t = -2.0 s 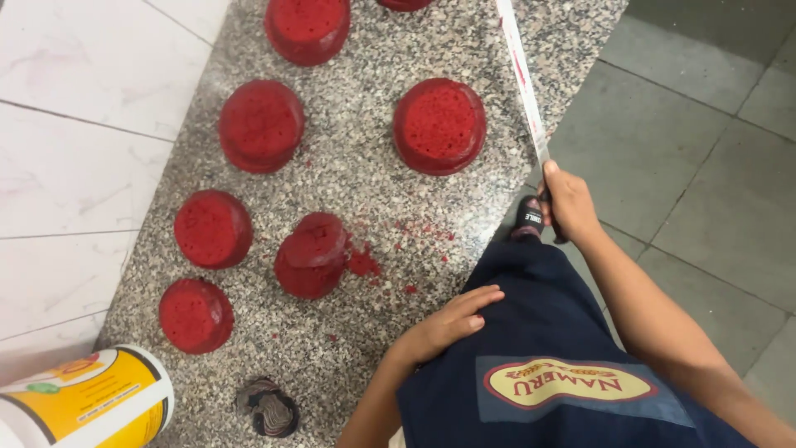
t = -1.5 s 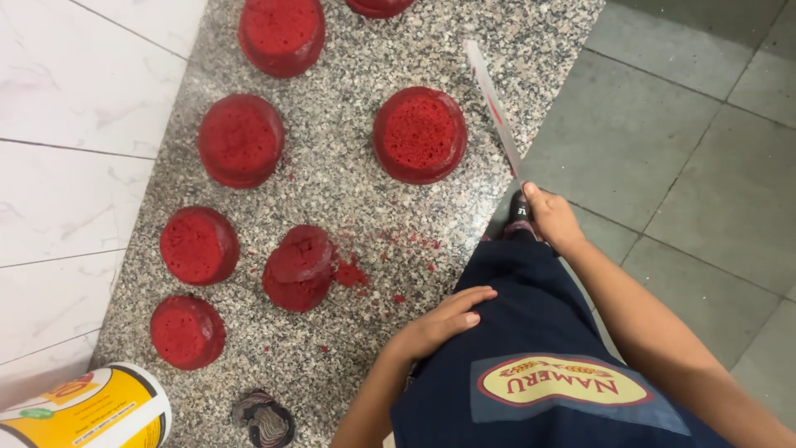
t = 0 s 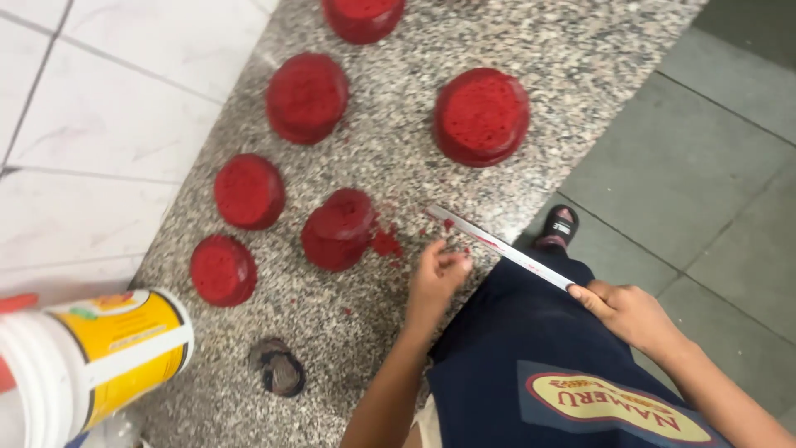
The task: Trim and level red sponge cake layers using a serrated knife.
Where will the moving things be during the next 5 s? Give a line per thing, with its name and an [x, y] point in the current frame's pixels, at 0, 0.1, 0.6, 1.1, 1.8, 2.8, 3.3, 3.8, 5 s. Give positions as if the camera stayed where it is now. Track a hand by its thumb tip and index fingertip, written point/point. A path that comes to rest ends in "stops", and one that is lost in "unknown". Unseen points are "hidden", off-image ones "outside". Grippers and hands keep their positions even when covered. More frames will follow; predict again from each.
long serrated knife: [522, 259] [510, 260] [508, 229] [564, 193] [578, 187] [572, 173] [547, 182] [544, 183] [536, 174]
domed red sponge cake: [480, 116] [480, 116] [480, 116] [480, 116] [480, 116] [480, 116] [484, 151] [481, 153] [486, 158]
left hand: [469, 267]/[453, 245] [442, 249]/[428, 231] [397, 242]/[397, 235] [396, 227]/[391, 216] [399, 230]/[389, 230] [448, 130]/[435, 111] [488, 211]/[485, 143] stops
right hand: [576, 291]/[588, 304] [565, 289]/[584, 300] [558, 271]/[573, 281] [599, 249]/[602, 276] [605, 242]/[601, 269] [597, 231]/[591, 202] [575, 234]/[566, 209] [575, 239]/[565, 214] [564, 216]/[552, 194]

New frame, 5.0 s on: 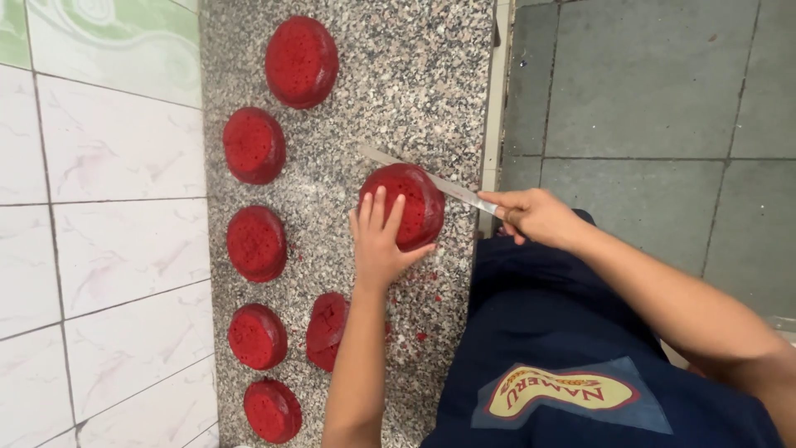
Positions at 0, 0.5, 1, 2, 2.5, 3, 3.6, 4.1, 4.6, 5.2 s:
long serrated knife: [455, 190] [455, 204] [467, 196] [484, 226] [454, 182] [456, 197] [475, 188] [490, 216] [464, 212] [459, 244]
domed red sponge cake: [402, 207] [398, 200] [407, 200] [406, 195] [397, 189] [397, 182] [412, 188] [413, 178] [423, 166] [424, 166]
left hand: [434, 247]/[399, 196] [435, 233]/[396, 191] [464, 238]/[405, 203] [444, 221]/[400, 187] [427, 225]/[387, 181] [434, 213]/[390, 174] [467, 234]/[404, 201] [451, 214]/[390, 176] [419, 197]/[375, 182] [407, 163]/[404, 141]
right hand: [500, 213]/[481, 198] [496, 221]/[475, 207] [518, 220]/[496, 201] [538, 251]/[512, 232] [500, 207]/[479, 190] [500, 220]/[480, 203] [519, 210]/[500, 192] [549, 248]/[529, 229] [501, 227]/[480, 210] [521, 265]/[484, 242]

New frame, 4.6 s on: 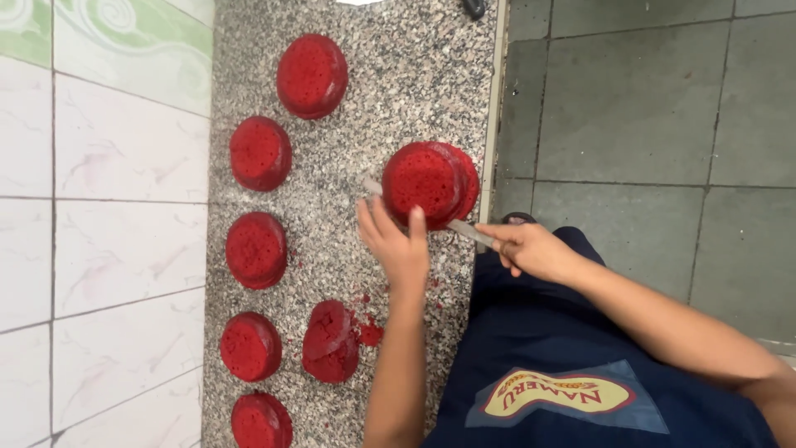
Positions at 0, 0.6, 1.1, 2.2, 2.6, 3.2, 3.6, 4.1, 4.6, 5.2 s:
long serrated knife: [460, 228] [455, 258] [449, 255] [482, 209] [456, 209] [450, 209] [451, 211] [441, 212] [442, 209] [458, 222]
domed red sponge cake: [423, 183] [423, 182] [403, 93] [396, 90] stops
flat red sponge cake layer: [448, 187] [448, 187] [448, 187] [405, 229] [403, 232] [401, 232] [402, 232] [400, 231] [405, 231] [407, 226]
left hand: [419, 211]/[376, 196] [408, 178]/[405, 159] [380, 81]/[379, 72] [380, 214]/[378, 210] [437, 277]/[408, 228] [434, 271]/[406, 228] [435, 270]/[406, 227] [434, 265]/[404, 226] [458, 257]/[407, 224] [443, 260]/[409, 221]
right hand: [495, 243]/[475, 226] [514, 280]/[479, 257] [523, 283]/[486, 258] [532, 247]/[516, 223] [505, 240]/[488, 223] [499, 242]/[482, 224] [500, 242]/[484, 224] [487, 238]/[468, 223] [492, 233]/[474, 218] [509, 250]/[488, 231]

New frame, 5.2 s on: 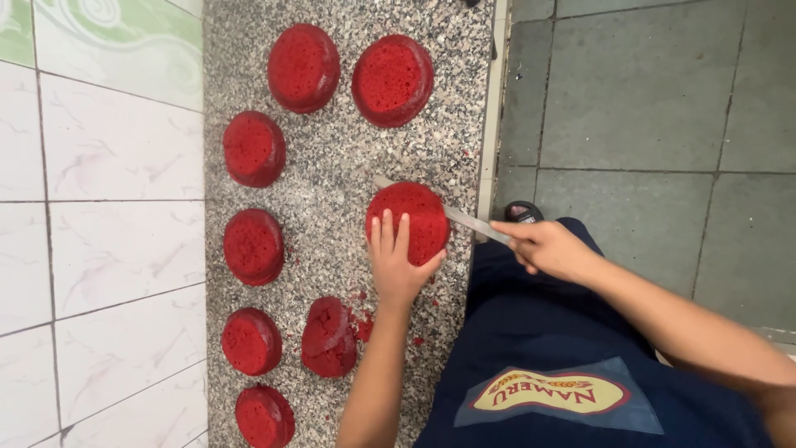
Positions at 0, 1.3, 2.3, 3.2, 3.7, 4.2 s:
long serrated knife: [460, 217] [479, 232] [452, 216] [462, 203] [467, 190] [475, 211]
flat red sponge cake layer: [407, 224] [415, 220] [399, 209] [405, 203] [407, 189] [407, 187]
left hand: [446, 256]/[410, 217] [465, 237]/[414, 209] [436, 239]/[394, 201] [436, 240]/[400, 194] [467, 224]/[408, 197] [435, 226]/[378, 186]
right hand: [513, 244]/[492, 226] [531, 259]/[508, 238] [489, 236]/[468, 219] [506, 225]/[483, 206] [507, 212]/[487, 195] [518, 238]/[498, 219]

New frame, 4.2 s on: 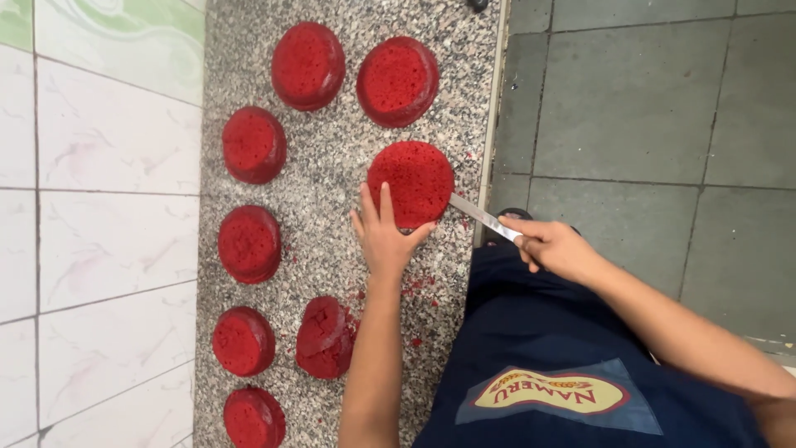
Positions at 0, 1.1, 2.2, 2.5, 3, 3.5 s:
long serrated knife: [475, 213] [452, 213] [465, 200] [477, 220] [494, 230] [565, 160]
domed red sponge cake: [398, 81] [398, 81] [389, 156] [408, 180] stops
left hand: [435, 226]/[380, 183] [332, 249]/[289, 236] [345, 260]/[323, 248] [361, 197]/[345, 188] [400, 167]/[361, 160] [390, 170]/[391, 169]
right hand: [517, 241]/[498, 221] [516, 245]/[493, 224] [513, 234]/[496, 212] [523, 253]/[506, 232] [544, 258]/[521, 237] [615, 200]/[596, 175]

